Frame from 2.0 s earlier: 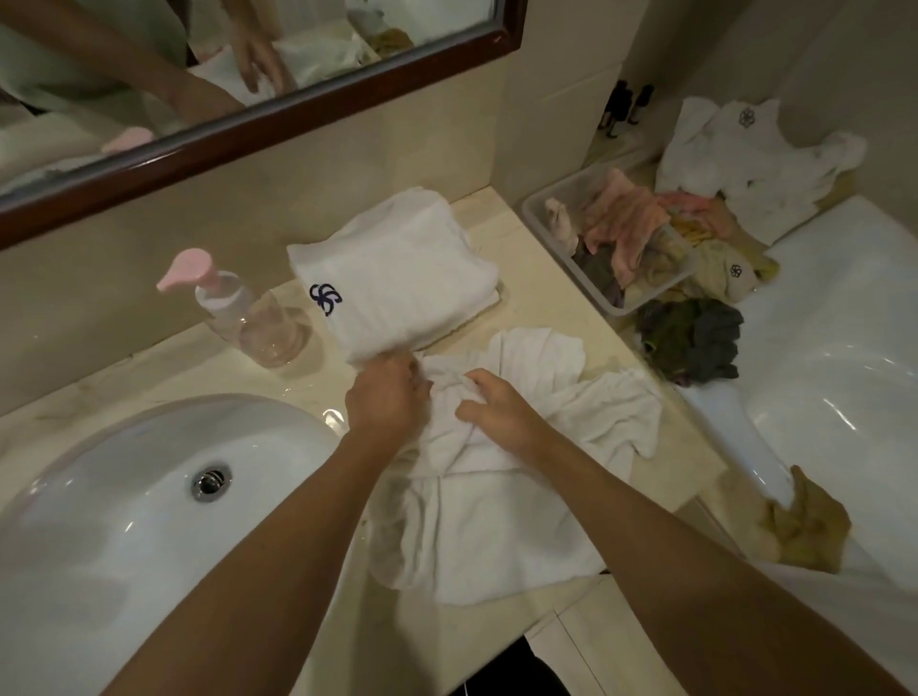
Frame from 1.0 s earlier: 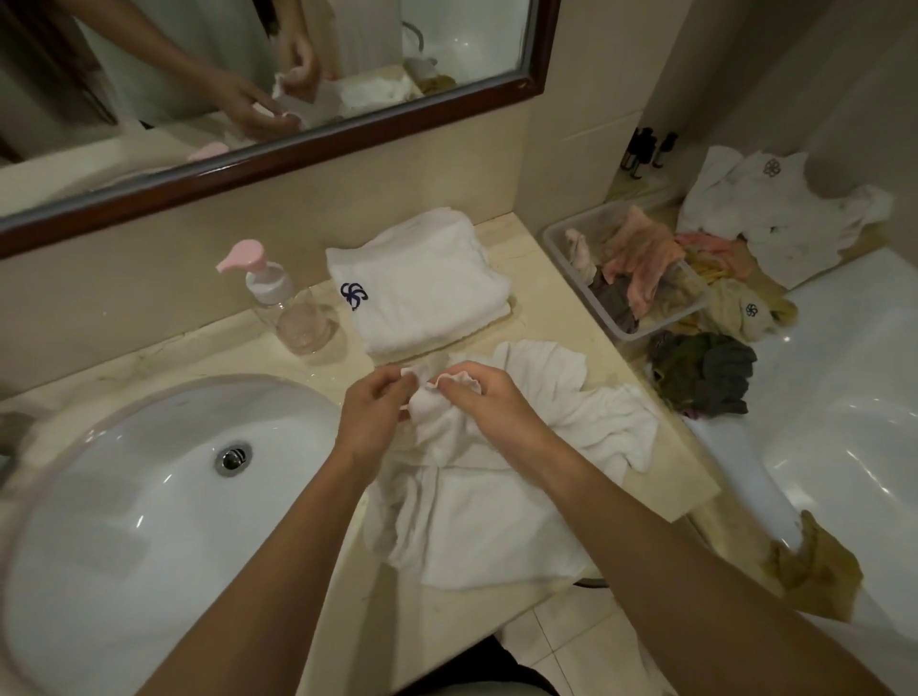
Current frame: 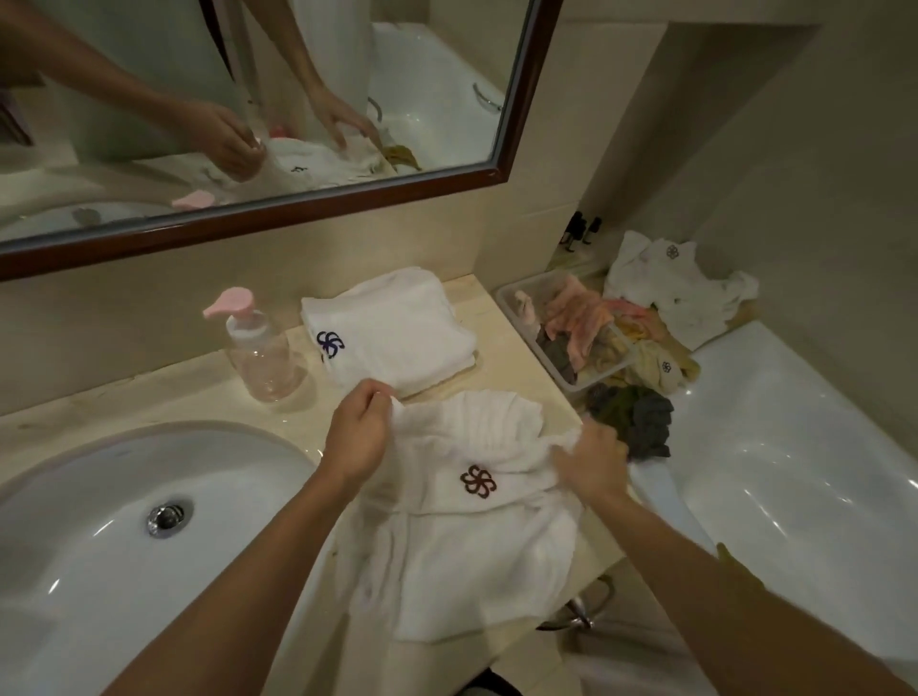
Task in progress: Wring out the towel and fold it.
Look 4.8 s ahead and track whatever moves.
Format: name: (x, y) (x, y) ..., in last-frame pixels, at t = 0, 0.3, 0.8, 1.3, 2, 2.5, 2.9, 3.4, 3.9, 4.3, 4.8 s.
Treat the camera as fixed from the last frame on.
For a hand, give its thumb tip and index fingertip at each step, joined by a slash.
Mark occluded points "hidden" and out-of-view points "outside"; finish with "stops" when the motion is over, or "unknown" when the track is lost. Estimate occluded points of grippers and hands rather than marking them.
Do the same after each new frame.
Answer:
white towel with red flower logo: (466, 517) (501, 524) (493, 513) (495, 516) (492, 517) (487, 516) (484, 517) (476, 515) (468, 503) (472, 514) (487, 433)
left hand: (381, 397)/(398, 402) (539, 436)/(522, 403) (481, 403)/(474, 428) (493, 426)/(495, 423) (488, 438)/(493, 432) (483, 419)/(477, 412) (494, 418)/(478, 413) (462, 405)/(460, 391) (362, 366)/(368, 360) (267, 319)/(279, 319) (140, 250)/(173, 235)
right hand: (552, 443)/(586, 421) (562, 438)/(567, 445) (546, 444)/(558, 448) (511, 415)/(504, 399) (522, 422)/(504, 428) (525, 413)/(541, 424) (534, 408)/(541, 409) (543, 415)/(546, 413) (595, 407)/(580, 405) (715, 375)/(704, 394) (856, 326)/(810, 328)

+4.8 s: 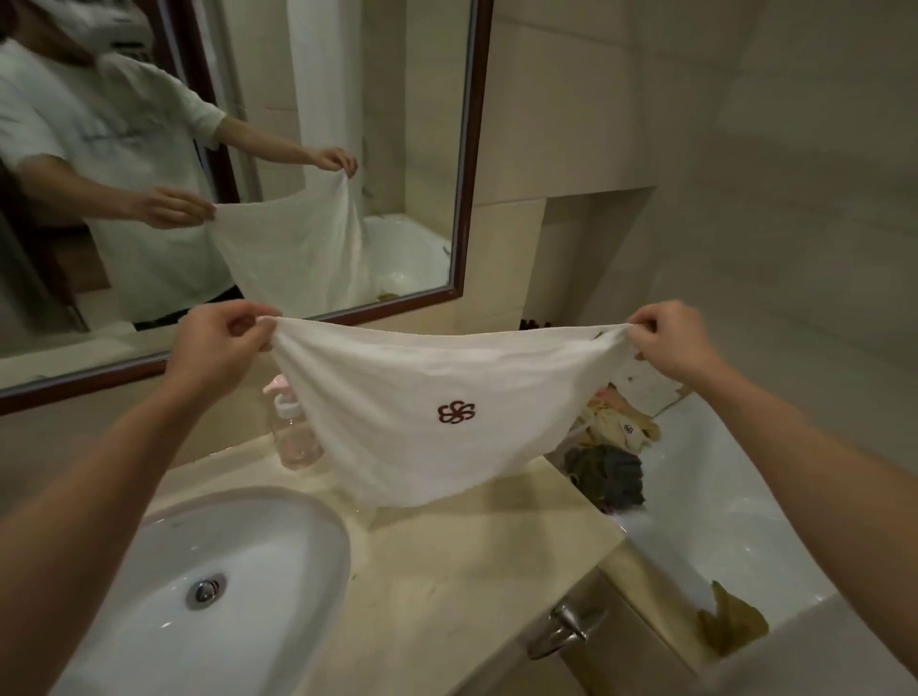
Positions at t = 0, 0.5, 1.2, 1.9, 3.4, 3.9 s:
white towel with red flower logo: (448, 409) (452, 455) (461, 402) (437, 468) (528, 474) (508, 475)
left hand: (266, 321)/(280, 315) (262, 320)/(272, 315) (267, 314)/(278, 309) (473, 295)/(444, 276) (426, 562)/(420, 559) (364, 491)/(352, 478)
right hand: (636, 324)/(621, 331) (636, 348)/(619, 352) (650, 320)/(633, 333) (461, 336)/(441, 333) (574, 353)/(566, 357) (602, 355)/(596, 358)

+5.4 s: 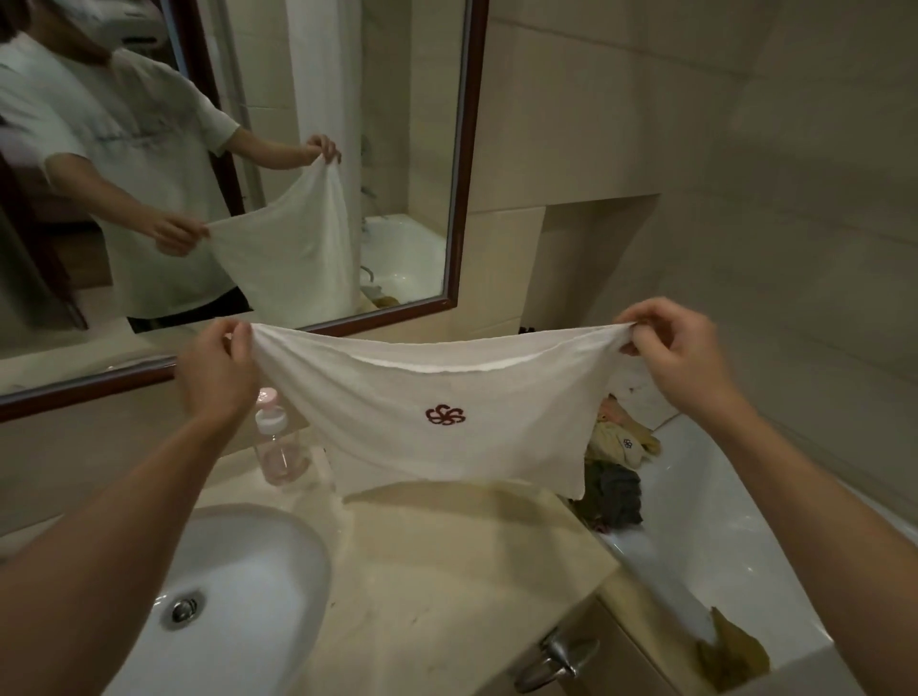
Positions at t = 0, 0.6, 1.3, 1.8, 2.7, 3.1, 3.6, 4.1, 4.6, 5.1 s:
white towel with red flower logo: (448, 409) (410, 468) (418, 448) (469, 412) (467, 421) (441, 401) (423, 413) (442, 495) (437, 537) (435, 546)
left hand: (238, 322)/(253, 334) (412, 303)/(399, 264) (435, 342)/(392, 277) (409, 403)/(399, 428) (392, 319)/(403, 324) (398, 358)/(393, 341) (378, 328)/(378, 325) (386, 489)/(389, 498) (384, 474)/(380, 474) (398, 498)/(390, 518)
right hand: (636, 325)/(613, 323) (467, 338)/(442, 318) (434, 328)/(435, 320) (490, 309)/(491, 304) (554, 321)/(548, 328) (519, 316)/(499, 322) (486, 330)/(494, 337) (506, 473)/(502, 481) (476, 478)/(479, 466) (458, 500)/(490, 505)

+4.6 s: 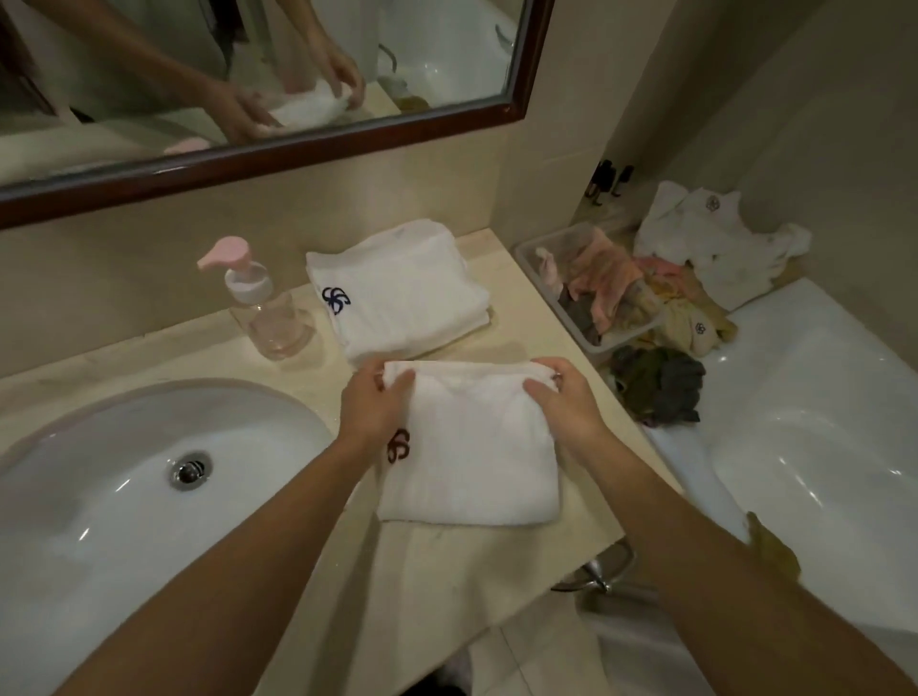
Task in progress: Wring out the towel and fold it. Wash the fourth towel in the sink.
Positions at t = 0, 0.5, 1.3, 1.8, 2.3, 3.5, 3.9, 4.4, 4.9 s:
white towel with red flower logo: (470, 445) (466, 449) (405, 283) (399, 273) (410, 272) stops
white towel with red flower logo: hidden hidden hidden hidden outside outside hidden outside (144, 521)
left hand: (407, 369)/(402, 366) (423, 395)/(412, 414) (334, 264)/(313, 263) (374, 290)/(336, 265) (102, 524)/(88, 505) outside outside (46, 599)/(31, 618) (154, 490)/(193, 484)
right hand: (528, 383)/(532, 365) (499, 403)/(536, 406) (429, 238)/(433, 227) (433, 234)/(444, 232) (179, 474)/(200, 482) outside outside outside (249, 356)/(258, 363)

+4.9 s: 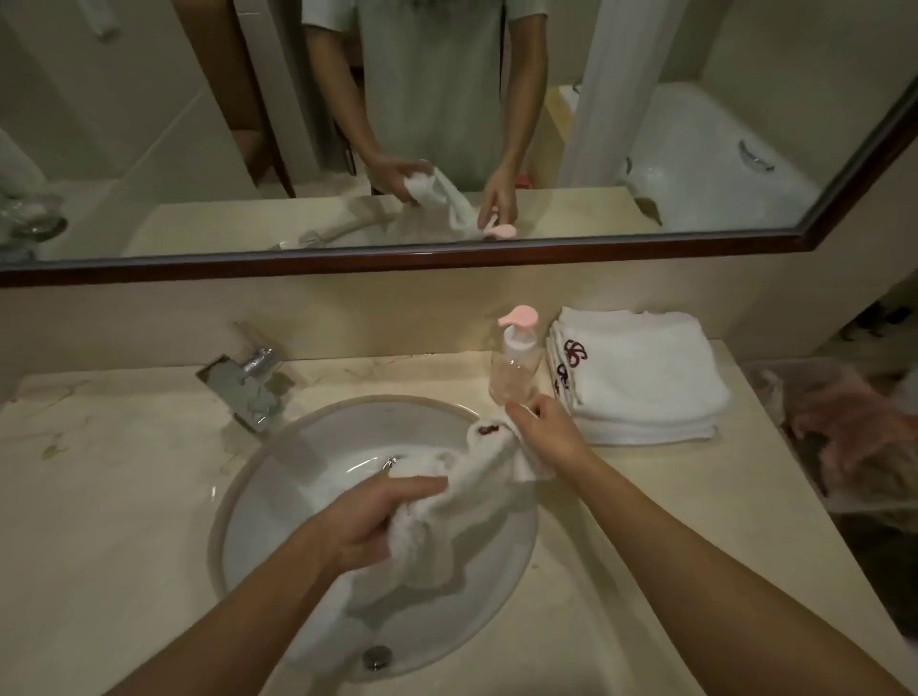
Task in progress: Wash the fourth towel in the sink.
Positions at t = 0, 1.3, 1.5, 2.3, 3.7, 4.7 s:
white towel with red flower logo: (448, 509) (490, 396) (489, 396) (254, 570) (311, 546) (294, 569)
left hand: (448, 486)/(458, 491) (480, 337)/(492, 335) (476, 339)/(489, 338) (246, 535)/(268, 528) (320, 520)/(354, 532) (300, 514)/(324, 538)
right hand: (508, 401)/(511, 408) (533, 360)/(521, 319) (532, 347)/(522, 304) (358, 521)/(366, 524) (348, 501)/(339, 528) (322, 530)/(304, 545)

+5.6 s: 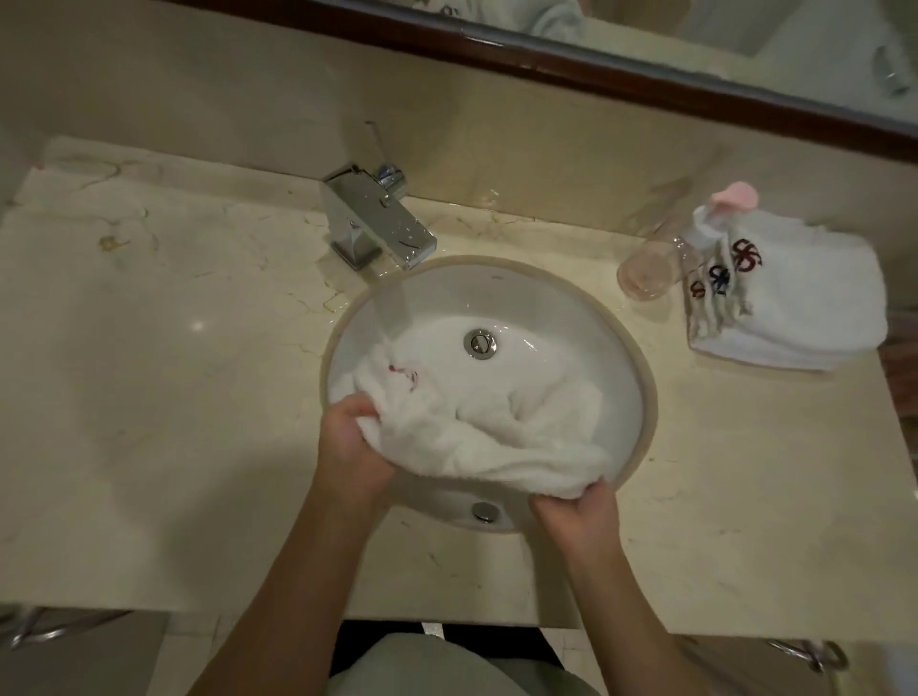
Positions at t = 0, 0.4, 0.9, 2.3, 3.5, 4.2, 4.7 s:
white towel with red flower logo: (480, 431) (475, 418) (460, 394) (491, 423) (506, 364) (446, 406) (490, 414)
left hand: (395, 404)/(407, 373) (459, 365)/(463, 391) (451, 317)/(458, 351) (422, 367)/(457, 388) (485, 365)/(514, 412) (403, 360)/(413, 369) (418, 373)/(439, 373)
right hand: (560, 428)/(536, 414) (476, 358)/(453, 373) (469, 339)/(452, 360) (531, 392)/(514, 376) (528, 390)/(522, 368) (498, 384)/(477, 376) (580, 417)/(550, 388)

